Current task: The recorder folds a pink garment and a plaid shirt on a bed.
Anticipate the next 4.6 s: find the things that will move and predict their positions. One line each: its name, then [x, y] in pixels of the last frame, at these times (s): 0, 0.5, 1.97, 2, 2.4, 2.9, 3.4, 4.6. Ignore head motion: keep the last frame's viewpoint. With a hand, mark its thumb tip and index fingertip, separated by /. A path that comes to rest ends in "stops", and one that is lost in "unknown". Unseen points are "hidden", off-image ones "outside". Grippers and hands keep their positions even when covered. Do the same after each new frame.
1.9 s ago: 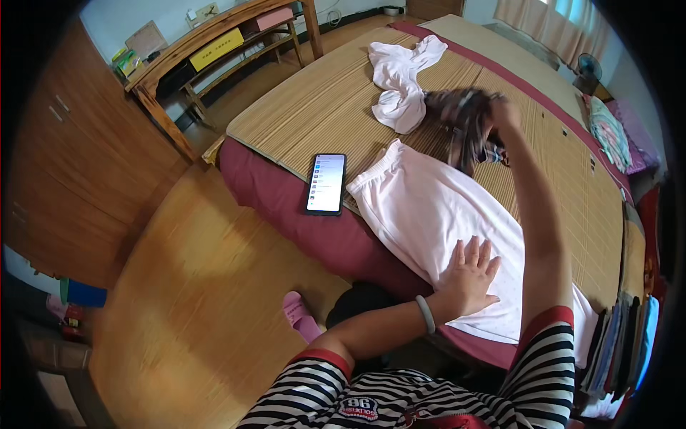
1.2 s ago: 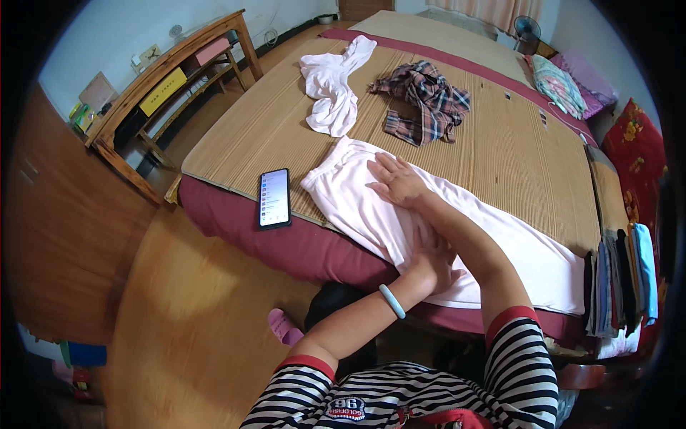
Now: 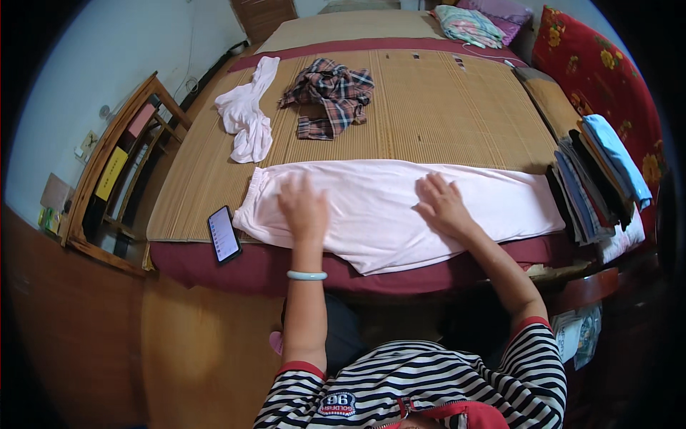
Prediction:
left hand: [325, 194]/[306, 171] [336, 206]/[309, 187] [369, 216]/[348, 188] [370, 216]/[349, 188] [367, 216]/[345, 188] [346, 201]/[330, 180] unknown
right hand: [418, 207]/[424, 180] [509, 192]/[524, 182] [517, 199]/[530, 187] [525, 201]/[539, 190] [434, 204]/[444, 182] [383, 268]/[379, 233] [366, 277]/[368, 272] [405, 202]/[409, 176]

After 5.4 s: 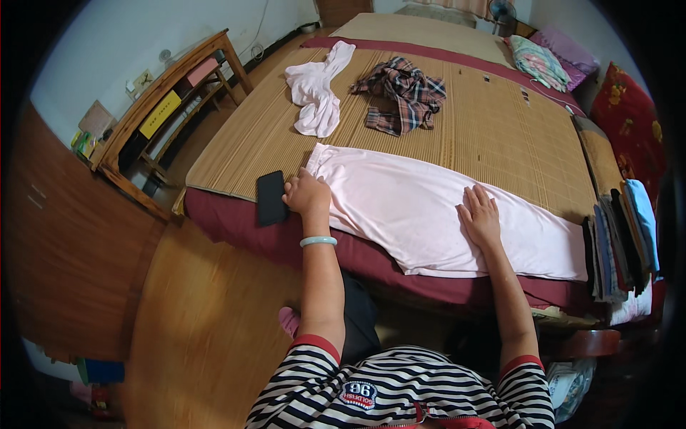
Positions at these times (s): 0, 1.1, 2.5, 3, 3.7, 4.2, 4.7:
pale pink trousers: [434, 212] [457, 222] stops
left hand: [322, 180]/[302, 172] [428, 207]/[434, 185] [446, 241]/[446, 234] [449, 248]/[450, 231] [388, 212]/[368, 209] [385, 216]/[362, 217] [379, 221]/[365, 213]
right hand: [461, 207]/[470, 189] [460, 208]/[468, 191] [403, 155]/[408, 166] [396, 145]/[397, 145] [391, 147]/[391, 143] [401, 145]/[412, 152] [391, 152]/[398, 151]

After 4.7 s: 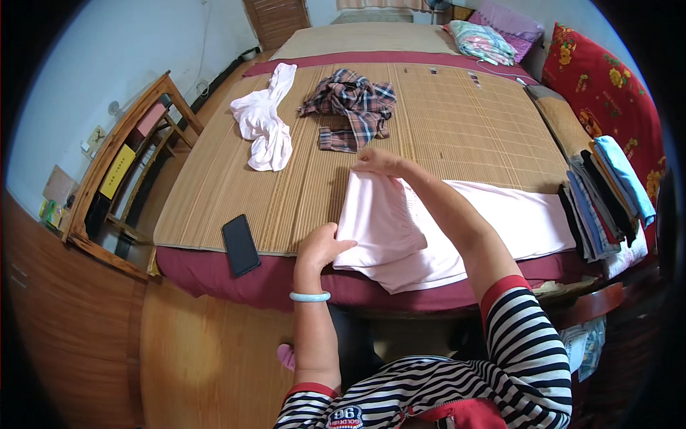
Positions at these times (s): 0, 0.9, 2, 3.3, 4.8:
pale pink trousers: [435, 228] [436, 231] [439, 230] [438, 224] [425, 218]
left hand: [354, 244]/[338, 239] [350, 244]/[335, 243] [344, 235]/[335, 235] [411, 243]/[402, 213] [407, 241]/[405, 213]
right hand: [351, 171]/[357, 167] [345, 164]/[357, 159] [459, 215]/[460, 199] [557, 236]/[567, 237] [423, 237]/[421, 227]

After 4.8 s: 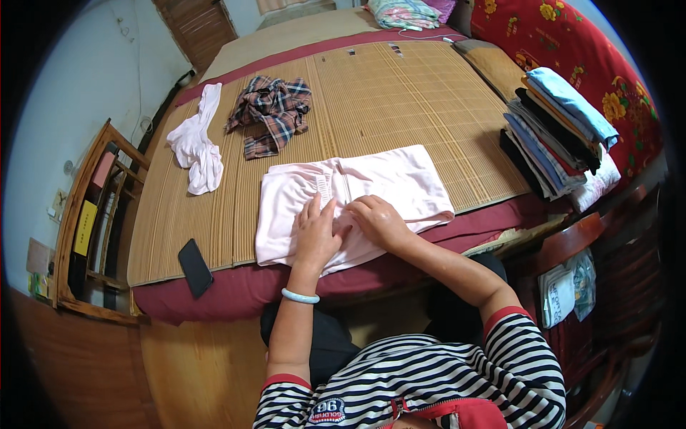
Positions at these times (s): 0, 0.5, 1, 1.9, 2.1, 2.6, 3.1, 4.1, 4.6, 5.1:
left hand: [341, 225]/[332, 199] [334, 228]/[337, 212] [357, 231]/[358, 226] [444, 218]/[444, 213] [441, 216]/[444, 212] [456, 235]/[458, 230] [386, 196]/[373, 171] [371, 214]/[368, 200] [331, 203]/[314, 184] [383, 224]/[370, 203]
right hand: [355, 218]/[350, 208] [354, 208]/[353, 189] [426, 181]/[432, 162] [428, 158]/[426, 151] [413, 155]/[418, 145] [430, 157]/[434, 154] [387, 191]/[393, 170] [434, 175]/[447, 158] [443, 190]/[457, 189] [445, 191]/[445, 177]

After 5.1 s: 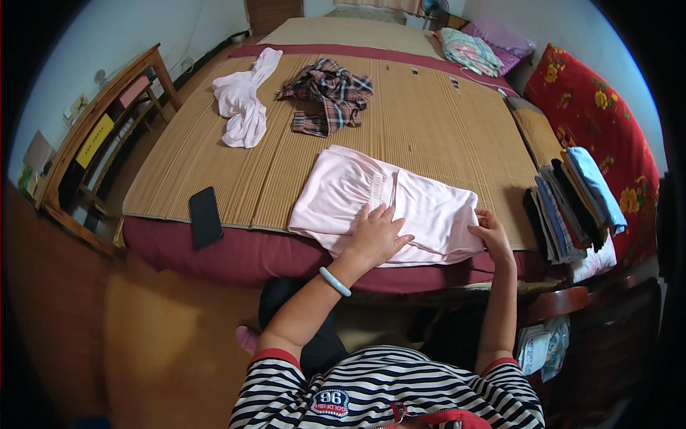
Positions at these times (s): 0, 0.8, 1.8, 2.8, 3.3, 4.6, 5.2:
pale pink trousers: [386, 206] [350, 204] [351, 203] [350, 201] [349, 200] [355, 203] [355, 203]
left hand: [409, 237]/[402, 213] [323, 189]/[321, 184] [311, 208]/[298, 186] [369, 245]/[350, 204] [389, 257]/[387, 254] [355, 236]/[333, 200] [348, 231]/[328, 201]
right hand: [470, 226]/[472, 214] [360, 148]/[365, 143] [343, 151]/[350, 150] [356, 166]/[360, 152] [359, 165]/[363, 151] [340, 162]/[348, 146] [382, 176]/[387, 161]

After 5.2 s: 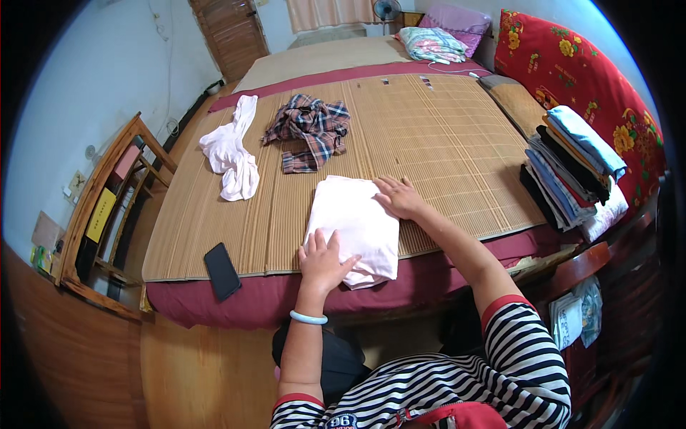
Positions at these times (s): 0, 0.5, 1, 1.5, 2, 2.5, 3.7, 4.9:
pale pink trousers: [356, 227] [354, 228] [360, 241] [344, 252] [375, 141] [394, 212] stops
left hand: [355, 257]/[330, 233] [322, 240]/[306, 243] [333, 226]/[320, 222] [309, 241]/[298, 228] [333, 130]/[334, 113] [361, 241]/[368, 239] [411, 202]/[392, 183] [400, 235]/[388, 209]
right hand: [376, 196]/[378, 180] [384, 192]/[387, 179] [323, 197]/[297, 194] [378, 232]/[366, 216] [422, 126]/[421, 112] [443, 234]/[437, 228] [424, 197]/[432, 183] [423, 199]/[431, 184]

